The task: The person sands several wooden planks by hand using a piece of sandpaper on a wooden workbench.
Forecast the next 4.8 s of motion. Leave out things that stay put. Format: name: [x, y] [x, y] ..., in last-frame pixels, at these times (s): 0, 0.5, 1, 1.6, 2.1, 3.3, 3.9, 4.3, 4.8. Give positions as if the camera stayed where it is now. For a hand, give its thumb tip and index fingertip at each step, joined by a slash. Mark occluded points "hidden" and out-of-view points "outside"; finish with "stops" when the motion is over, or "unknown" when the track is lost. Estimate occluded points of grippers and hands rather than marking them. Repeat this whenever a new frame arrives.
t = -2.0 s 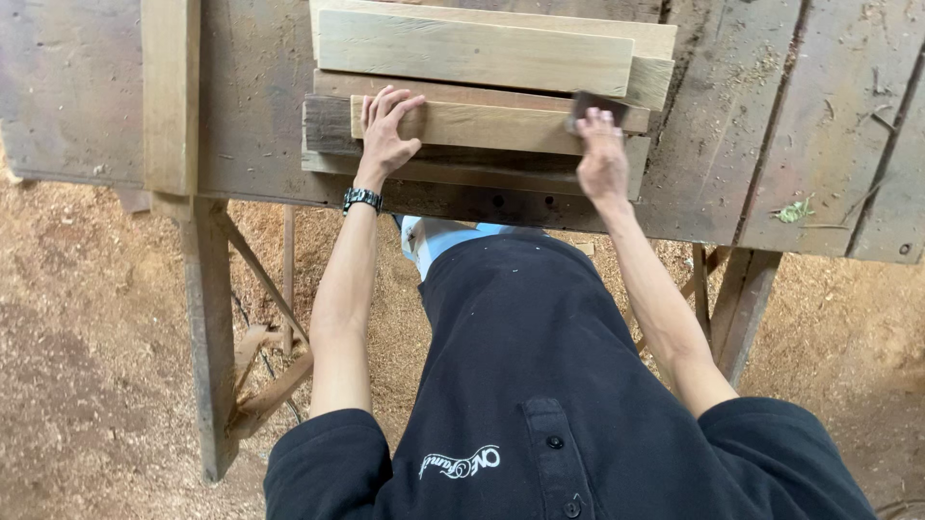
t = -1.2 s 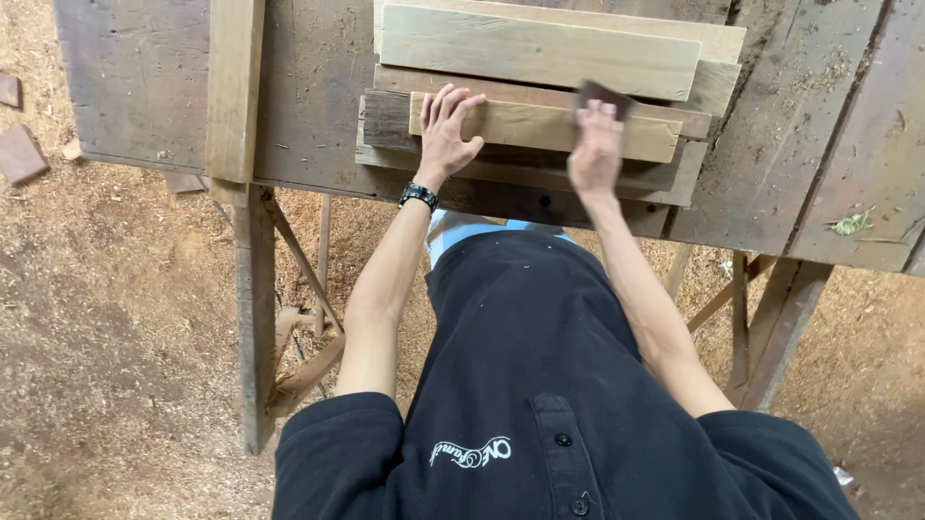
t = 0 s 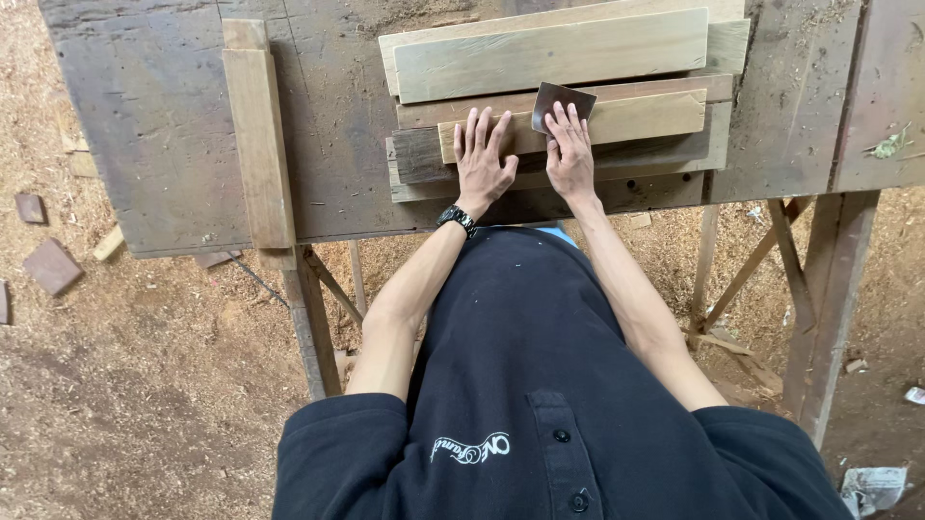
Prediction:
dark brown sandpaper piece: [562, 108] [629, 95] [679, 89] [675, 84] [675, 81] [556, 110] [523, 101] [536, 94] [518, 89]
left hand: [511, 157]/[507, 112] [513, 157]/[511, 111] [511, 156]/[509, 110] [511, 149]/[510, 105] [519, 138]/[517, 104] [514, 151]/[506, 116] [480, 181]/[488, 131] [480, 180]/[485, 130] [492, 163]/[489, 128]
right hand: [553, 139]/[546, 115] [614, 115]/[617, 95] [666, 109]/[665, 94] [669, 108]/[662, 93] [664, 105]/[656, 90] [572, 133]/[557, 121] [528, 125]/[519, 117] [537, 122]/[522, 111] [523, 116]/[508, 103]

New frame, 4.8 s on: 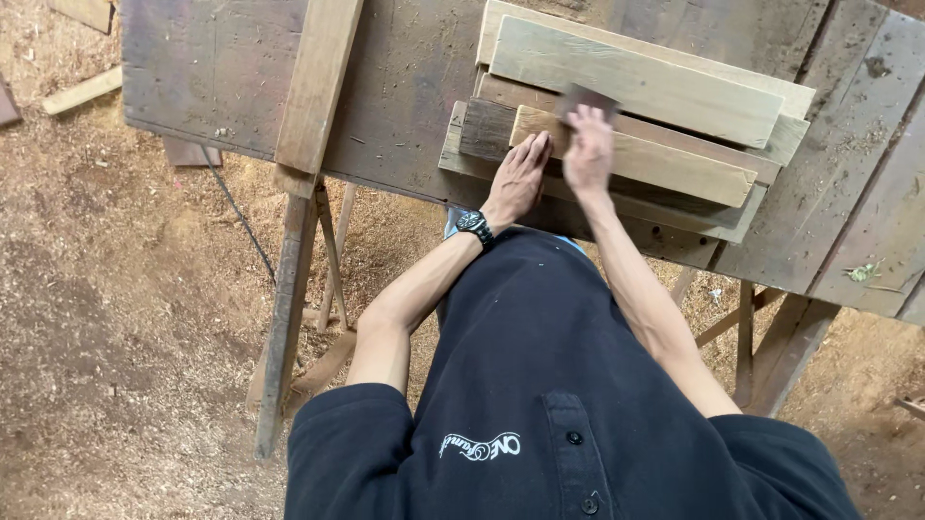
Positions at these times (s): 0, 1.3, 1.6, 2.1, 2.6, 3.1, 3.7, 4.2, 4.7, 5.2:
dark brown sandpaper piece: [587, 107] [518, 99] [499, 89] [471, 86] [463, 87] [467, 89] [492, 115] [529, 114] [553, 129] [607, 160]
left hand: [539, 173]/[549, 137] [495, 161]/[499, 130] [480, 159]/[489, 131] [483, 169]/[480, 133] [479, 178]/[477, 156] [460, 184]/[470, 142] [451, 184]/[466, 141] [441, 170]/[459, 129] [448, 154]/[448, 121] [478, 150]/[449, 123]
right hand: [582, 135]/[572, 117] [536, 128]/[512, 116] [518, 125]/[493, 108] [486, 118]/[463, 104] [476, 120]/[455, 104] [471, 111]/[460, 103] [501, 148]/[488, 134] [535, 142]/[523, 128] [560, 160]/[545, 143] [611, 190]/[595, 171]

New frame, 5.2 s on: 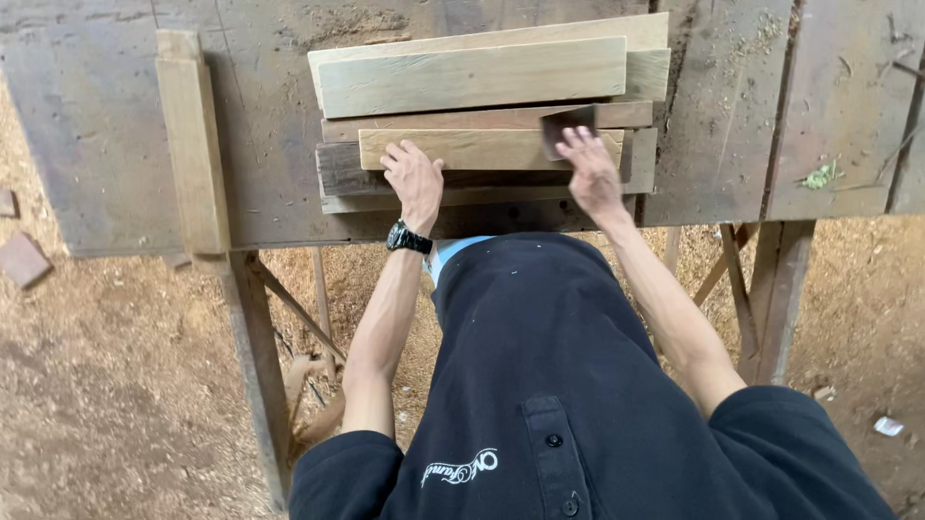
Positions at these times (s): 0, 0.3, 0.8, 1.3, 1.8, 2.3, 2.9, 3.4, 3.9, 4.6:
dark brown sandpaper piece: [569, 130] [597, 125] [615, 131] [641, 102] [635, 106] [610, 111] [611, 100] [578, 118] [598, 117] [620, 116]
left hand: [440, 163]/[403, 147] [442, 161]/[407, 129] [438, 164]/[416, 127] [445, 156]/[418, 118] [458, 157]/[434, 112] [489, 175]/[478, 171] [510, 209]/[530, 261] [458, 152]/[454, 120] [459, 160]/[448, 112] [462, 163]/[449, 117]
right hand: [584, 158]/[561, 144] [601, 157]/[585, 137] [615, 171]/[605, 141] [628, 141]/[630, 107] [614, 142]/[621, 108] [595, 149]/[596, 116] [604, 138]/[598, 111] [580, 151]/[567, 130] [574, 137]/[579, 118] [594, 114]/[600, 104]

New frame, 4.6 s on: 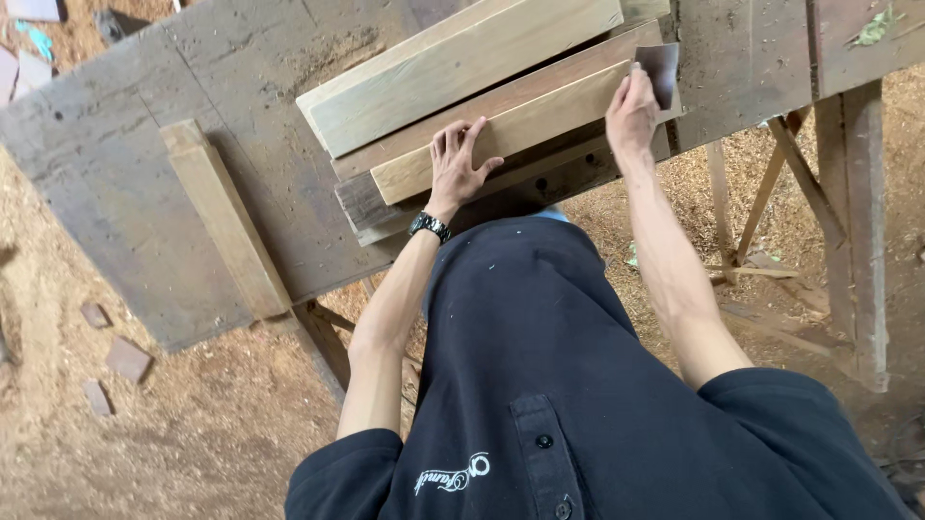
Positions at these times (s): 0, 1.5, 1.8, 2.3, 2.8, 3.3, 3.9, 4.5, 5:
dark brown sandpaper piece: [658, 75] [609, 97] [585, 111] [602, 98] [655, 68] [600, 71] [635, 55] [579, 93] [649, 64]
left hand: [501, 161]/[480, 118] [507, 167]/[488, 125] [510, 167]/[490, 127] [508, 166]/[489, 126] [517, 159]/[498, 120] [504, 174]/[506, 126] [511, 163]/[524, 113] [531, 165]/[528, 114] [534, 164]/[526, 112]
right hand: [628, 80]/[632, 68] [594, 123]/[591, 110] [581, 131]/[576, 116] [593, 120]/[590, 103] [623, 87]/[628, 69] [576, 97]/[576, 80] [607, 75]/[605, 66] [581, 109]/[572, 104] [633, 91]/[628, 79]

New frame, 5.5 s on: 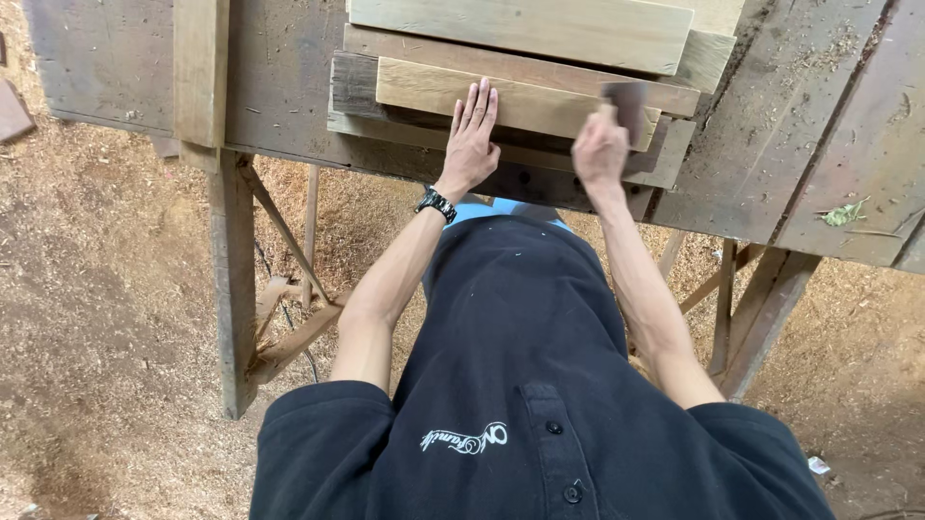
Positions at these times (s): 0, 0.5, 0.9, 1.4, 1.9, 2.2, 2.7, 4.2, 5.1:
dark brown sandpaper piece: [624, 110] [565, 88] [587, 84] [561, 75] [565, 82] [564, 76] [548, 72] [516, 73] [469, 95]
left hand: [488, 145]/[492, 87] [487, 138]/[494, 109] [478, 143]/[491, 112] [472, 147]/[484, 100] [472, 149]/[483, 105] [477, 151]/[483, 105] [476, 145]/[473, 98] [476, 116]/[479, 109] [431, 171]/[454, 141]
right hand: [589, 118]/[586, 123] [567, 104]/[565, 108] [580, 109]/[582, 93] [565, 88]/[565, 82] [560, 110]/[562, 86] [559, 87]/[556, 70] [541, 99]/[540, 71] [528, 89]/[526, 77] [474, 117]/[472, 104]

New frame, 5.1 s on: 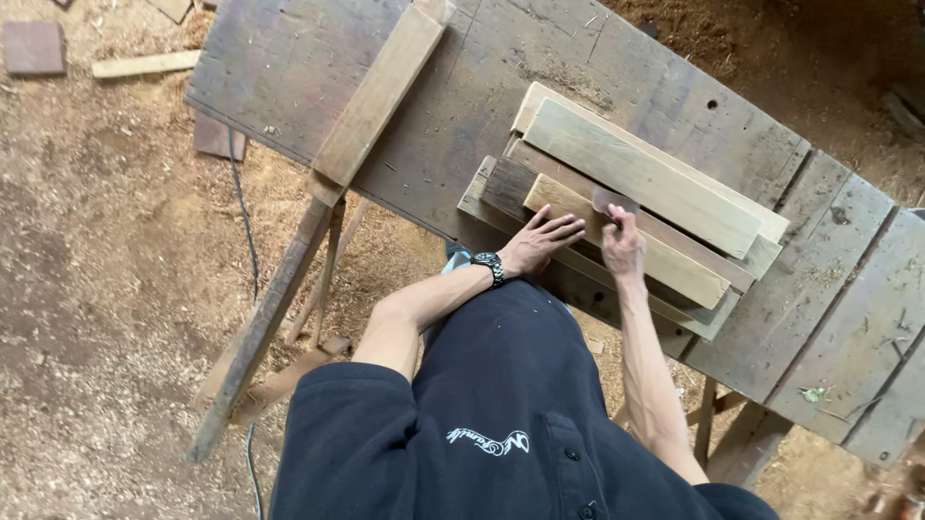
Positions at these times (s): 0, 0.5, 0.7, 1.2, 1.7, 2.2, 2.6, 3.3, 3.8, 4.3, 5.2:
dark brown sandpaper piece: [614, 204] [601, 163] [578, 132] [584, 134] [611, 147] [605, 147] [537, 113] [540, 137] [530, 125] [557, 119] [510, 107]
left hand: [545, 250]/[582, 232] [565, 218]/[592, 198] [580, 207]/[593, 182] [564, 197]/[566, 157] [559, 191]/[559, 151] [561, 198]/[562, 157] [583, 208]/[572, 180] [571, 226]/[579, 208] [574, 214]/[573, 198] [551, 177]/[541, 155] [543, 198]/[544, 182]
right hand: [612, 221]/[614, 211] [604, 182]/[600, 165] [582, 154]/[579, 140] [587, 156]/[579, 135] [617, 170]/[611, 157] [618, 168]/[610, 161] [549, 138]/[543, 125] [553, 158]/[543, 142] [537, 146]/[537, 141] [561, 139]/[556, 129] [517, 130]/[514, 121]

